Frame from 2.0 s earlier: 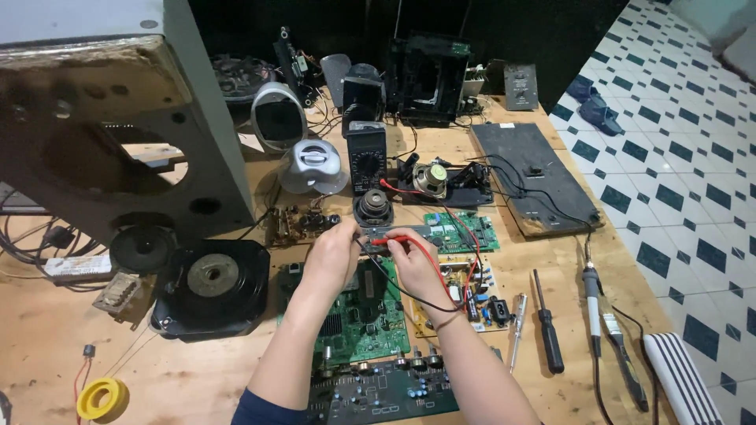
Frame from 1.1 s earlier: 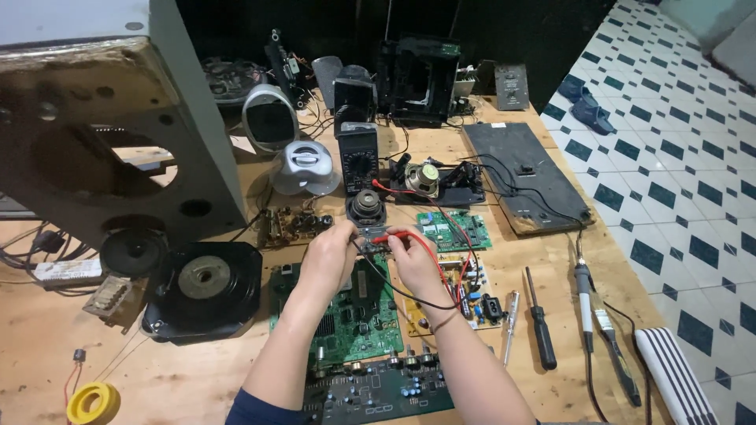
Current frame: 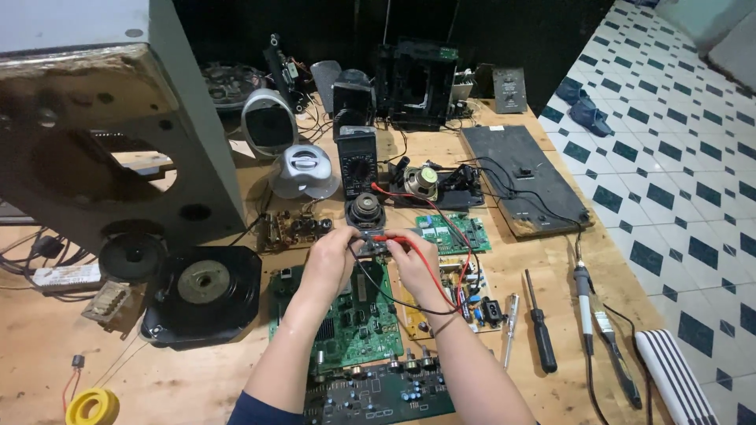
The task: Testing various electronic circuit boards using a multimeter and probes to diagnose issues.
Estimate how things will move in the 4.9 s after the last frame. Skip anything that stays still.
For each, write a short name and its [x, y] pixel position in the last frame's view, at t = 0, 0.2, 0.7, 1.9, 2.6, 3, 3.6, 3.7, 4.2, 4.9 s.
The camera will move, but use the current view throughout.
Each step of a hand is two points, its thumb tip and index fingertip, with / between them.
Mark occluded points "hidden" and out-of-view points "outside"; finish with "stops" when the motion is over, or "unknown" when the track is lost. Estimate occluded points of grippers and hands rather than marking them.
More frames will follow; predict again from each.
red multimeter probe: [387, 237] [389, 237] [392, 240] [398, 236] [404, 235] [404, 236] [405, 239] [405, 239] [404, 237] [418, 238]
black multimeter probe: [352, 248] [352, 248] [356, 248] [357, 249] [368, 253] [373, 257] [376, 256] [376, 256] [376, 254] [381, 260]
left hand: [362, 244]/[361, 238] [361, 241]/[362, 235] [362, 244]/[362, 239] [364, 242]/[367, 237] [374, 249]/[378, 242] [378, 252]/[382, 244] [380, 252]/[382, 245] [380, 253]/[382, 246] [379, 251]/[380, 244] [387, 254]/[390, 246]
right hand: [389, 242]/[386, 235] [392, 240]/[388, 233] [393, 239]/[389, 236] [402, 235]/[398, 233] [406, 237]/[402, 232] [405, 236]/[402, 230] [405, 239]/[401, 234] [406, 239]/[401, 233] [405, 238]/[401, 233] [417, 241]/[414, 233]

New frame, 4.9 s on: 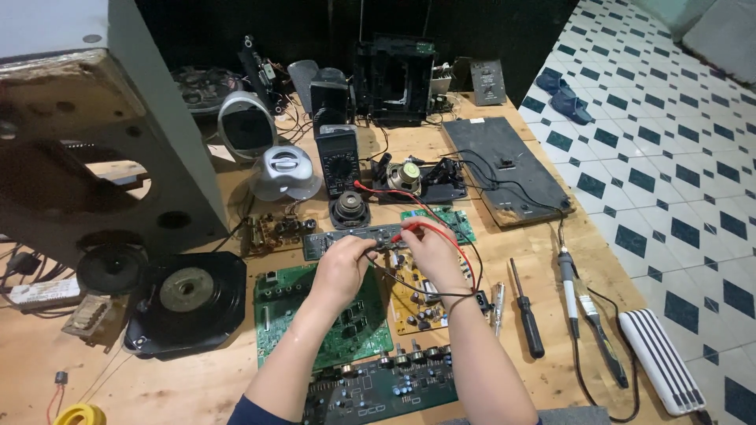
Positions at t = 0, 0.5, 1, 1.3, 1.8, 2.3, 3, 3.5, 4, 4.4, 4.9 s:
red multimeter probe: [403, 234] [403, 230] [405, 227] [409, 223] [412, 225] stops
black multimeter probe: [367, 257] [369, 257] [371, 257] [373, 259] [375, 260] [376, 261] [379, 262] [378, 260] [383, 257] [385, 261] [390, 255]
left hand: [372, 251]/[375, 243] [373, 252]/[375, 241] [372, 253]/[376, 239] [375, 253]/[380, 241] [372, 256]/[385, 247] [372, 259]/[384, 252] [373, 259]/[387, 252] [374, 256]/[384, 247] [380, 254]/[387, 246] [383, 257]/[391, 249] [388, 253]/[395, 249]
right hand: [402, 236]/[398, 228] [402, 233]/[398, 225] [404, 232]/[398, 218] [410, 228]/[405, 217] [410, 229]/[405, 219] [407, 233]/[401, 222] [414, 230]/[410, 225] stops

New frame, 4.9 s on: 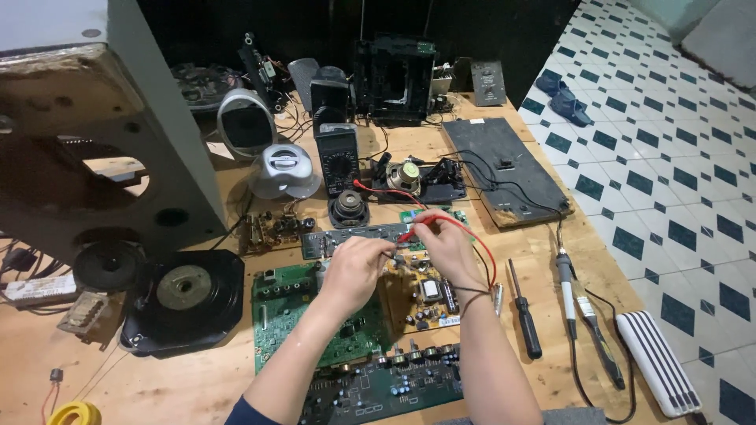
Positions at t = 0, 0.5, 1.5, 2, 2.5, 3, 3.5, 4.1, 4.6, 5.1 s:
red multimeter probe: [413, 230] [428, 266] [430, 287] [437, 291] [444, 296] [434, 297] [457, 261] [442, 228] [436, 224] [437, 223]
black multimeter probe: [389, 255] [391, 248] [399, 263] [404, 272] [394, 285] [396, 286] [411, 258] [425, 216] [412, 230] [412, 234]
left hand: [387, 253]/[394, 249] [386, 253]/[388, 228] [379, 263]/[393, 255] [390, 280]/[408, 271] [394, 284]/[411, 275] [391, 286]/[418, 273] [389, 261]/[417, 247] [420, 222]/[420, 211] [415, 225]/[414, 215] [416, 228]/[417, 218]
right hand: [415, 229]/[410, 225] [439, 215]/[427, 252] [427, 245]/[422, 284] [435, 258]/[441, 290] [436, 288]/[446, 313] [430, 286]/[437, 309] [454, 220]/[445, 249] [439, 224]/[443, 218] [432, 226]/[431, 218] [430, 228]/[427, 222]

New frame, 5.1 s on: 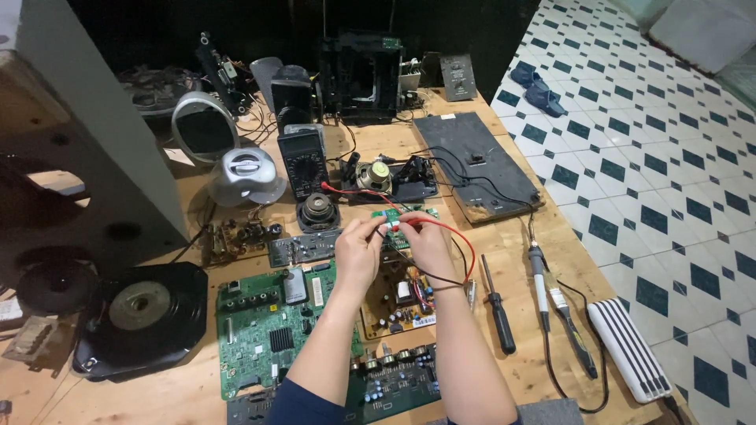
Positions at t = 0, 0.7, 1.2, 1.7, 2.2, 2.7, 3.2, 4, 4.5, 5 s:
left hand: [386, 228]/[386, 218] [386, 231]/[385, 219] [385, 233]/[384, 224] [386, 235]/[385, 228] [389, 235]/[389, 230] stops

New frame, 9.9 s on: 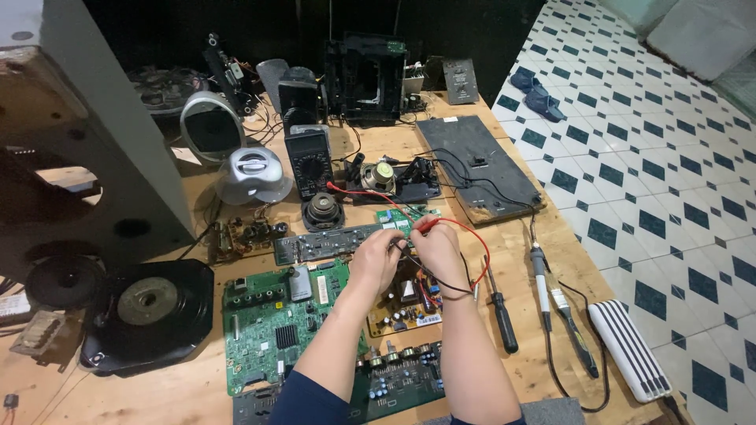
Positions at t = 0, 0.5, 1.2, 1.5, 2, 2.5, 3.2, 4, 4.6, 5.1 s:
red multimeter probe: [425, 227] [427, 226] [427, 226] [432, 224] [431, 226] [433, 225] [435, 224] [436, 225] [437, 225] [454, 219]
black multimeter probe: [398, 246] [401, 247] [402, 246] [400, 247] [400, 247] [404, 247] [401, 250] [405, 252] [414, 255] [415, 248]
left hand: [403, 243]/[402, 237] [403, 245]/[405, 241] [405, 246]/[406, 243] [405, 243]/[408, 238] [404, 243]/[408, 238] [406, 243]/[409, 239] [409, 245]/[411, 236] [409, 247]/[412, 237] [417, 252]/[423, 242] [414, 251]/[419, 242]
right hand: [415, 234]/[412, 233] [416, 237]/[413, 234] [415, 235]/[413, 234] [423, 231]/[421, 229] [419, 233]/[418, 232] [422, 233]/[420, 231] [424, 229]/[423, 227] [420, 231]/[422, 227] [425, 229]/[425, 227] [438, 223]/[437, 220]

